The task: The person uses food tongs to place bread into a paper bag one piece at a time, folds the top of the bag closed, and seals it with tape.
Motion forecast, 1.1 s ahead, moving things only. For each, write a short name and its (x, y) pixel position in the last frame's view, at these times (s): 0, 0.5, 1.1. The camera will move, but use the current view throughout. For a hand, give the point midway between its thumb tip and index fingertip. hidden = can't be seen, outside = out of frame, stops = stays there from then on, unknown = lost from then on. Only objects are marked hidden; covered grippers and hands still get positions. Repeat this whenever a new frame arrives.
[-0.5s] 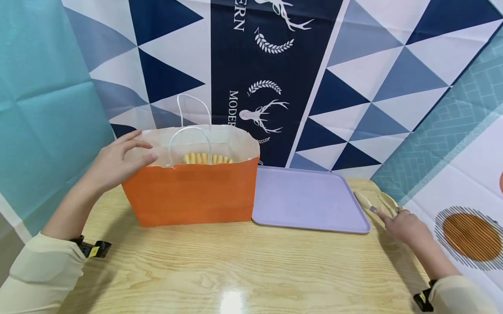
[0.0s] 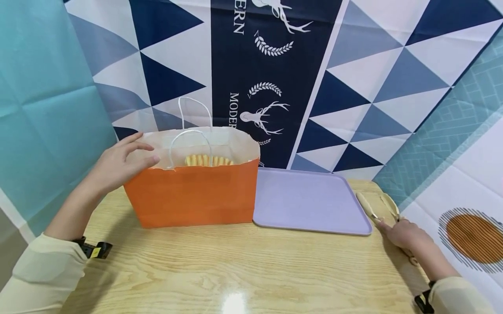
left hand: (165, 154) (151, 139) unknown

